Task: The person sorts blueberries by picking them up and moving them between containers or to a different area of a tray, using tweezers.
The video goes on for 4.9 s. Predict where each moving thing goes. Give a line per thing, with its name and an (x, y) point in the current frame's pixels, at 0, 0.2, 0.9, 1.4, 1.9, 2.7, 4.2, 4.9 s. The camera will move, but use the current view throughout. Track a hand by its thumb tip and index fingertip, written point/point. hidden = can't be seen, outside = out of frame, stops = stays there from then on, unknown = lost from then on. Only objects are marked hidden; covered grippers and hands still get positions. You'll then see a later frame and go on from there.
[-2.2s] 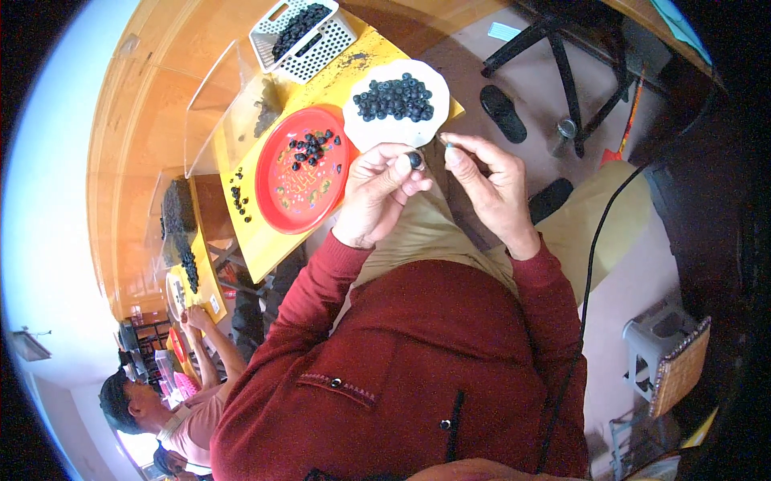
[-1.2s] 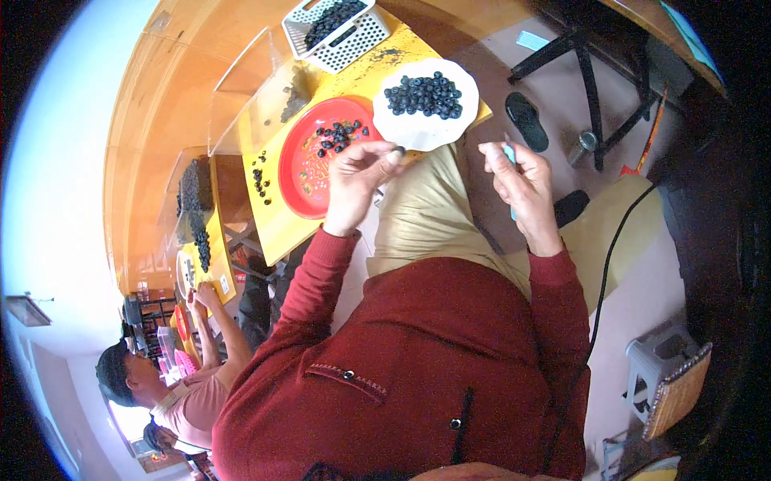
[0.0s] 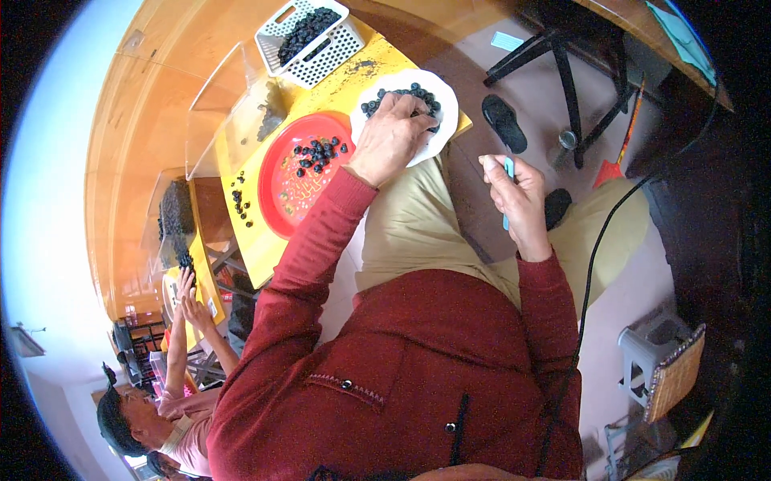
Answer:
light blue tweezers: (508, 180) (509, 179) (495, 179) (466, 171) (438, 168) (440, 172) (459, 180) (493, 173)
dark blueberry: hidden hidden (401, 139) (408, 146) (410, 156) (412, 161) (418, 181) hidden
left hand: (424, 137)/(432, 121) (423, 139)/(428, 126) (396, 147)/(399, 130) (406, 155)/(405, 135) (410, 165)/(400, 144) (412, 171)/(401, 151) (414, 188)/(393, 183) (348, 158)/(342, 150)
right hand: (489, 160)/(483, 165) (488, 160)/(483, 165) (474, 165)/(470, 172) (448, 167)/(449, 161) (425, 167)/(428, 155) (425, 171)/(429, 156) (437, 174)/(429, 181) (473, 156)/(468, 160)

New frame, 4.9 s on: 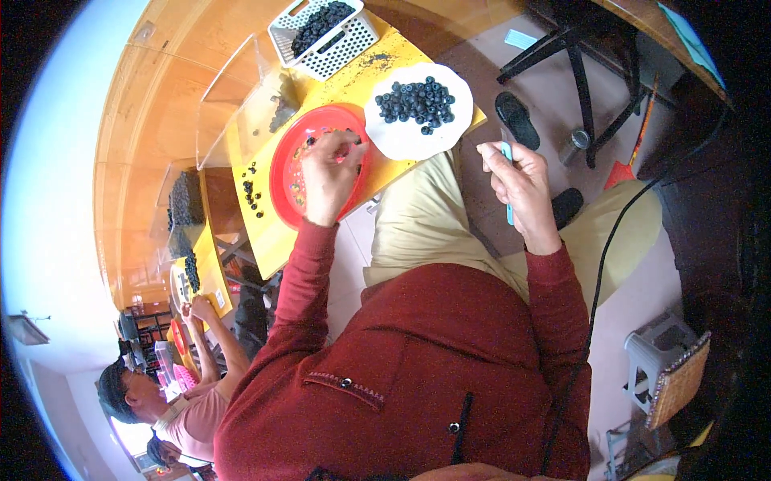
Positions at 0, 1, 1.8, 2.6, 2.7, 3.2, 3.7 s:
light blue tweezers: (507, 168) (516, 169) (484, 164) (447, 165) (447, 165) (449, 162) (465, 167)
dark blueberry: hidden (416, 132) (407, 140) (425, 150) (426, 152) (430, 157) (438, 161)
left hand: (361, 150)/(355, 142) (417, 143)/(419, 130) (396, 142)/(402, 132) (411, 151)/(422, 143) (413, 153)/(424, 146) (415, 157)/(426, 152) (425, 162)/(438, 155)
right hand: (487, 150)/(482, 154) (495, 150)/(491, 155) (466, 159)/(464, 157) (436, 168)/(440, 143) (436, 169)/(440, 144) (446, 167)/(446, 146) (441, 168)/(444, 153)

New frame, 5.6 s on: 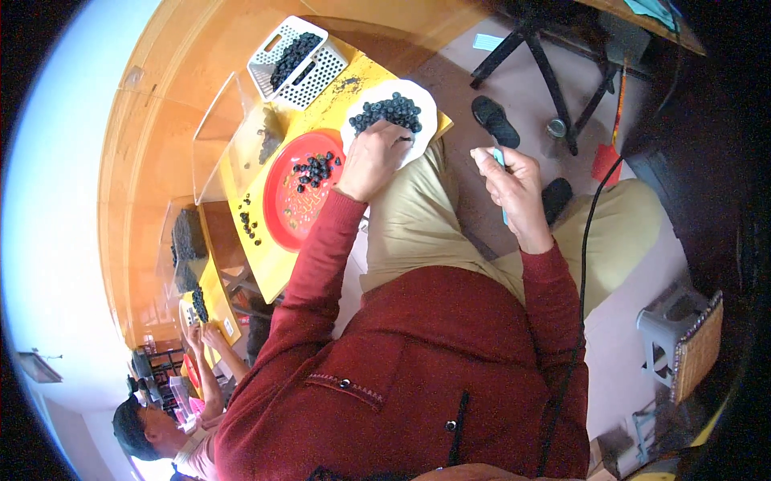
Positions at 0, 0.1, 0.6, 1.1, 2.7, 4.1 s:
light blue tweezers: (500, 167) (499, 169) (477, 170) (451, 172) (437, 168) (475, 165)
dark blueberry: (407, 138) (406, 137) (402, 143) (406, 154) (406, 176) hidden
left hand: (406, 146)/(407, 139) (405, 145)/(406, 138) (391, 148)/(398, 134) (401, 159)/(401, 147) (403, 182)/(399, 170) (342, 176)/(336, 171)
right hand: (480, 154)/(475, 161) (480, 157)/(474, 166) (460, 167)/(462, 175) (435, 171)/(437, 157) (415, 169)/(412, 163) (453, 152)/(445, 153)

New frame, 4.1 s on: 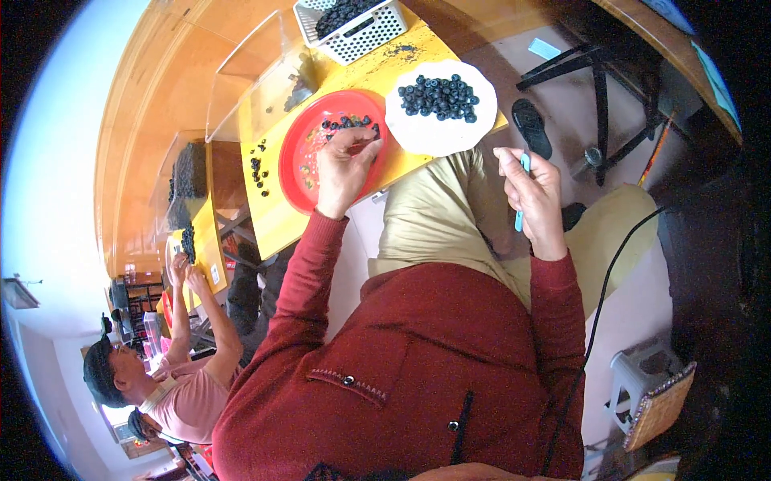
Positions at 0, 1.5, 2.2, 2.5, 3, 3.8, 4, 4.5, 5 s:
light blue tweezers: (524, 176) (531, 192) (483, 180) (490, 190) (490, 178) (445, 166) (444, 166) (445, 169) (480, 150)
dark blueberry: hidden (434, 129) (450, 158) (449, 171) (437, 160) (431, 154) (430, 155) (431, 159) (431, 173)
left hand: (377, 145)/(372, 138) (424, 131)/(433, 120) (435, 156)/(444, 157) (436, 171)/(446, 160) (423, 160)/(434, 153) (416, 154)/(428, 147) (414, 154)/(427, 147) (420, 158)/(429, 150) (416, 169)/(429, 162)
right hand: (506, 156)/(496, 153) (513, 168)/(506, 175) (448, 173)/(454, 150) (457, 175)/(452, 169) (458, 163)/(456, 158) (445, 171)/(446, 151) (443, 173)/(444, 152) (446, 175)/(444, 154) (479, 153)/(475, 140)

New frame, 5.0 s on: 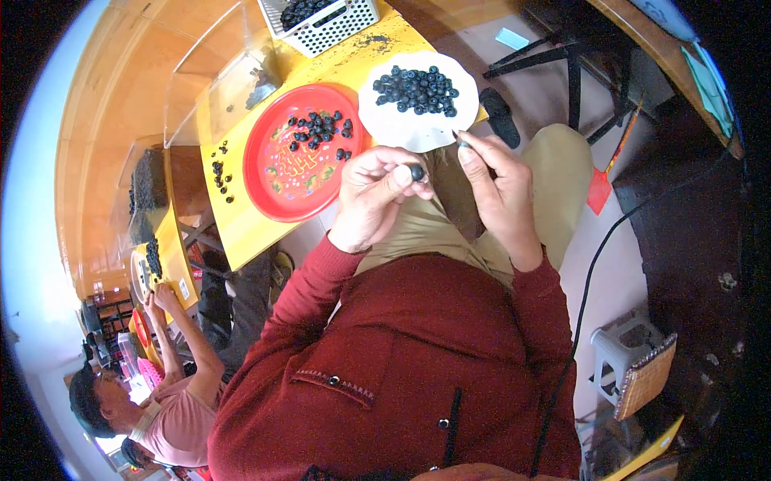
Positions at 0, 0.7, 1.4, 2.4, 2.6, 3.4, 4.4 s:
light blue tweezers: (465, 146) (469, 169) (494, 181) (515, 186) (515, 182) (525, 175) (505, 164)
dark blueberry: (416, 172) (429, 170) (341, 152) hidden hidden hidden hidden
left hand: (400, 168)/(412, 160) (416, 170)/(429, 160) (342, 157)/(338, 148) (315, 122)/(311, 119) (319, 139)/(315, 134) (391, 213)/(384, 207) (410, 198)/(407, 188)
right hand: (465, 149)/(459, 135) (446, 161)/(433, 164) (472, 173)/(462, 173) (504, 169)/(494, 168) (505, 165)/(494, 165) (519, 150)/(515, 165) (496, 139)/(496, 155)

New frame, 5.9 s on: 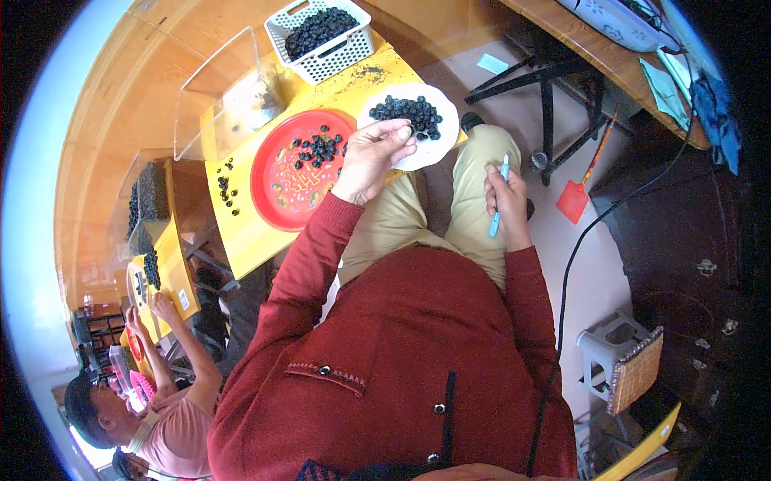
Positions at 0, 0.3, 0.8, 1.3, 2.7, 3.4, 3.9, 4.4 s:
light blue tweezers: (501, 189) (497, 192) (449, 161) (451, 168) (450, 185) (464, 184) (470, 192) (479, 203)
dark blueberry: (411, 130) (408, 139) (418, 156) (415, 166) (421, 175) (430, 185) (419, 185) hidden
left hand: (402, 132)/(407, 123) (398, 143)/(401, 131) (410, 160)/(415, 148) (406, 170)/(411, 157) (412, 180)/(415, 168) (421, 188)/(426, 180) (411, 189)/(412, 179) (347, 155)/(343, 147)
right hand: (491, 168)/(489, 177) (486, 169)/(481, 170) (427, 162)/(422, 154) (429, 161)/(422, 162) (437, 189)/(434, 168) (444, 177)/(433, 175) (447, 187)/(436, 184) (458, 196)/(450, 192)

